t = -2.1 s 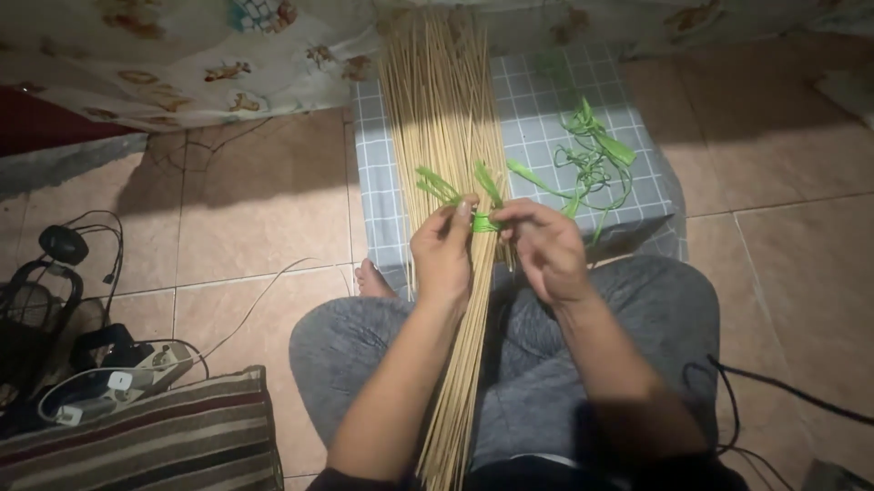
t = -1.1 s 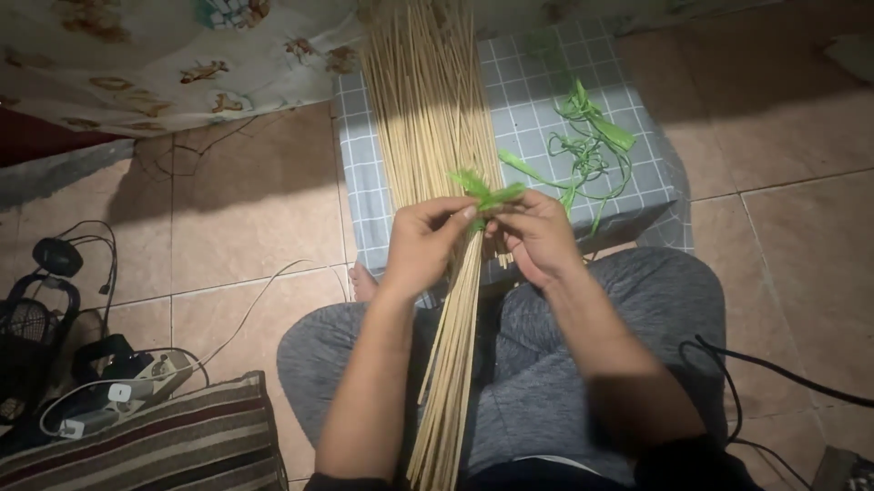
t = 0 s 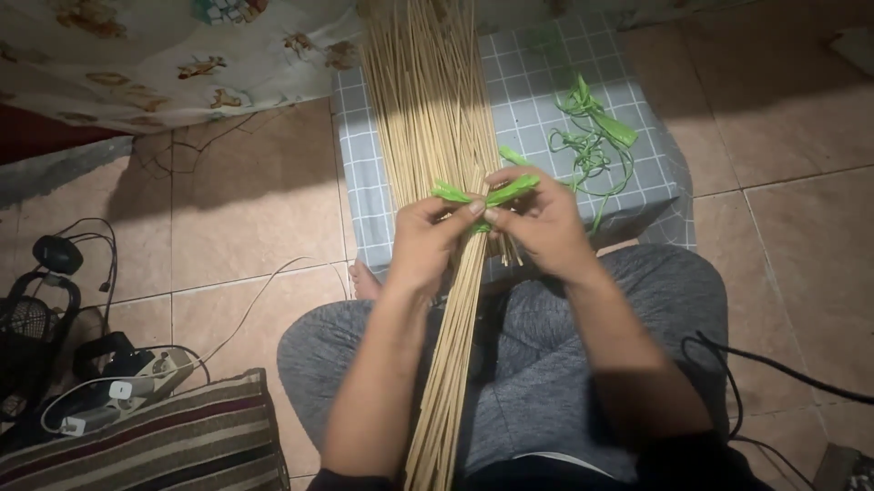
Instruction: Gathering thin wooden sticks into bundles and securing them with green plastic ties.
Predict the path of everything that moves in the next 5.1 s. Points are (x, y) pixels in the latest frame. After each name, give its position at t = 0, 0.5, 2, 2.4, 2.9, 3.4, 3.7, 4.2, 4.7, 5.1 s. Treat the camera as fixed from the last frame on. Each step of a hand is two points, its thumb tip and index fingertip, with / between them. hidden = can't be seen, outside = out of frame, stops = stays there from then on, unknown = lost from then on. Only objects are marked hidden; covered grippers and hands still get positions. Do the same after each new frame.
tied bundle of wooden sticks: (452, 355) (457, 359) (452, 369) (449, 367) (448, 376) (429, 381) (412, 374) (416, 338) (509, 275) (706, 112)
knotted green plastic tie: (482, 211) (488, 227) (463, 211) (476, 232) (490, 245) (469, 253) (483, 237) (512, 198) (727, 228) (701, 242)
left hand: (484, 210)/(478, 203) (499, 219)/(491, 220) (477, 219)/(478, 231) (456, 211)/(462, 225) (456, 224)/(477, 215) (446, 217)/(452, 227) (472, 209)/(465, 216) (477, 192)/(481, 200) (448, 277)/(469, 255) (412, 192)/(380, 158)
right hand: (484, 218)/(489, 180) (494, 213)/(494, 205) (486, 222)/(492, 225) (493, 241)/(501, 261) (526, 251)/(519, 278) (499, 289)/(485, 288) (488, 338)/(464, 327) (471, 264)/(457, 259) (606, 259)/(589, 230) (720, 213)/(744, 160)

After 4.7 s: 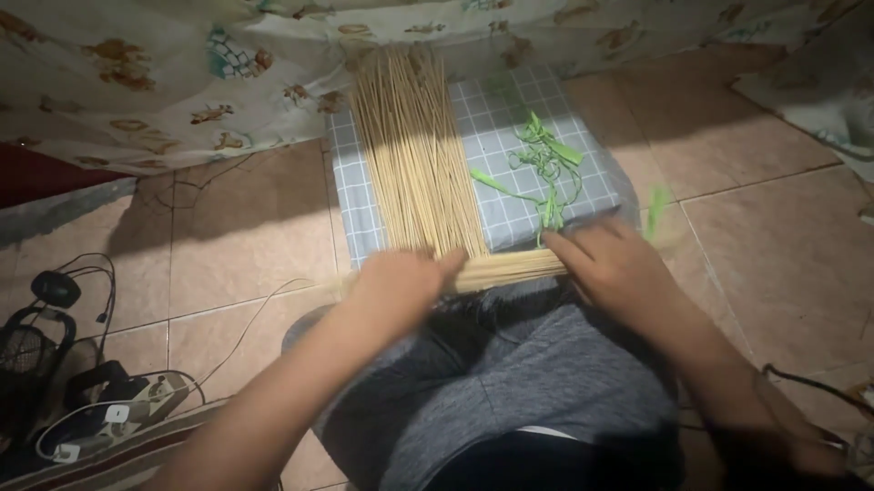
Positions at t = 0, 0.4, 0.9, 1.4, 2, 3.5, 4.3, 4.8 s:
tied bundle of wooden sticks: (485, 273) (639, 130) (583, 124) (556, 113) (552, 130) (546, 127) (548, 122) (539, 127)
knotted green plastic tie: (655, 218) (650, 233) (596, 199) (553, 172) (550, 188) (552, 194) (557, 186) (546, 181)
left hand: (431, 275)/(448, 256) (396, 204)/(368, 176) (388, 203)/(369, 194) (404, 208)/(374, 202) (403, 210)/(380, 217) (405, 205)/(379, 204) (391, 184)/(383, 190) (393, 187)/(399, 200)
right hand: (567, 256)/(550, 231) (658, 215)/(673, 172) (583, 161)/(600, 141) (565, 166)/(580, 142) (562, 168)/(583, 157) (574, 165)/(583, 164) (573, 160)/(581, 157) (573, 167)/(585, 151)

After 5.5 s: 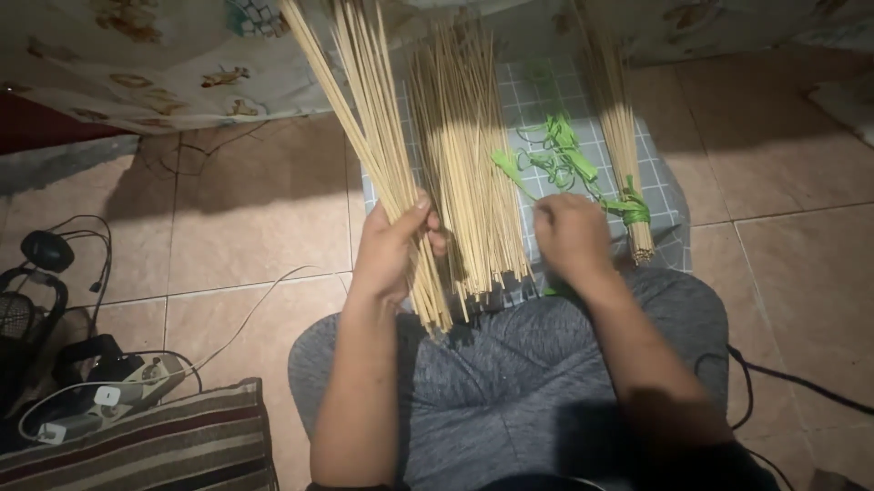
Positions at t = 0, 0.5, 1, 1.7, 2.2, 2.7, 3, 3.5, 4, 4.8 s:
untied bunch of wooden sticks: (385, 157) (371, 137) (405, 139) (391, 135) (390, 132) (373, 140) (377, 148) (338, 147) (395, 128) (371, 142)
left hand: (420, 197)/(422, 195) (420, 176)/(420, 177) (454, 194)/(453, 184) (423, 180)/(415, 204) (431, 180)/(423, 192) (421, 187)/(424, 197) (422, 194)/(435, 193) (412, 188)/(411, 196) (435, 185)/(433, 195) (431, 188)/(439, 189)
right hand: (543, 214)/(539, 210) (572, 168)/(569, 162) (463, 230)/(456, 225) (504, 270)/(510, 252) (483, 277)/(479, 254) (491, 268)/(476, 242) (489, 277)/(473, 256) (525, 223)/(526, 217) (496, 249)/(500, 240) (584, 323)/(568, 311)

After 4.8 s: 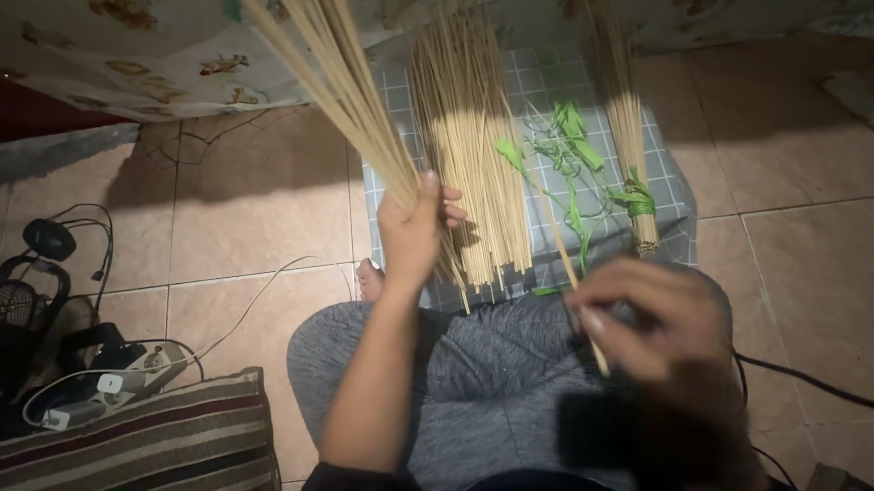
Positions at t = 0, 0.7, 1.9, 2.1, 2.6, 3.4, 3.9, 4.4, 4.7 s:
untied bunch of wooden sticks: (369, 130) (358, 133) (389, 124) (335, 119) (361, 113) (480, 97) (406, 108) (383, 118) (388, 126)
single thin wooden stick: (553, 225) (586, 169) hidden hidden hidden hidden hidden hidden hidden
left hand: (429, 177)/(438, 179) (426, 174)/(430, 176) (452, 182)/(453, 159) (429, 177)/(413, 159) (415, 159)/(419, 167) (462, 205)/(449, 192) (440, 167)/(436, 175) (438, 181)/(441, 191) (449, 183)/(457, 190)
right hand: (582, 316)/(566, 304) (509, 236)/(498, 228) (473, 253)/(469, 237) (517, 220)/(514, 208) (596, 184)/(597, 174) (402, 164)/(403, 147) (476, 247)/(494, 238) (501, 246)/(491, 208) (484, 255)/(474, 215)

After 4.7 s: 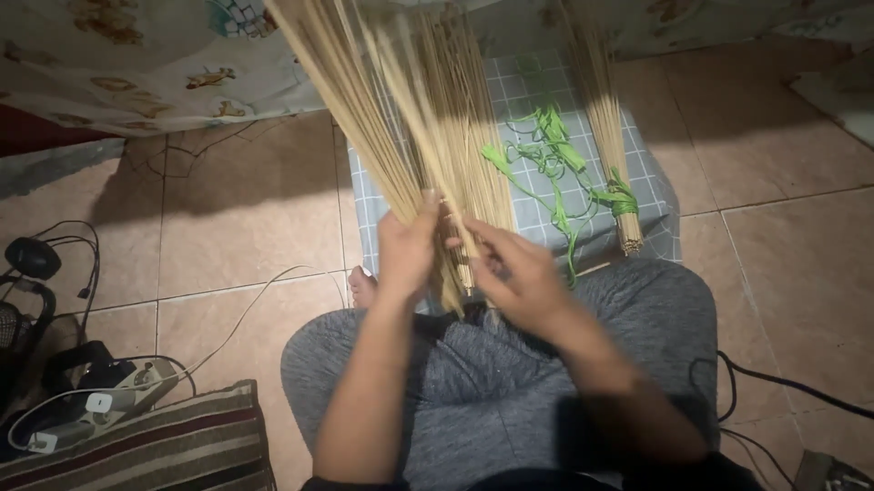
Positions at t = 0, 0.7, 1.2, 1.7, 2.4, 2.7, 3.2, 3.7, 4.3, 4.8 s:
untied bunch of wooden sticks: (371, 136) (321, 128) (390, 124) (206, 149) (25, 242) (168, 145) (461, 142) (568, 160) (386, 143) (334, 134)
long green plastic tie: (559, 215) (537, 195) (604, 154) (463, 167) (455, 190) (482, 203) (642, 271) (643, 286) (731, 244) (691, 339)
tangle of green plastic ties: (553, 145) (553, 145) (558, 153) (559, 198) (576, 208) stops
left hand: (434, 191)/(443, 197) (398, 178)/(398, 168) (479, 188)/(470, 181) (309, 147)/(327, 161) (93, 200)/(115, 194) (291, 175)/(303, 184) (514, 217)/(509, 232) (555, 315)/(549, 312) (449, 193)/(449, 180) (411, 202)/(407, 199)
right hand: (471, 261)/(460, 221) (542, 190)/(544, 189) (609, 124)/(616, 112) (562, 176)/(553, 166) (774, 176)/(761, 145) unknown

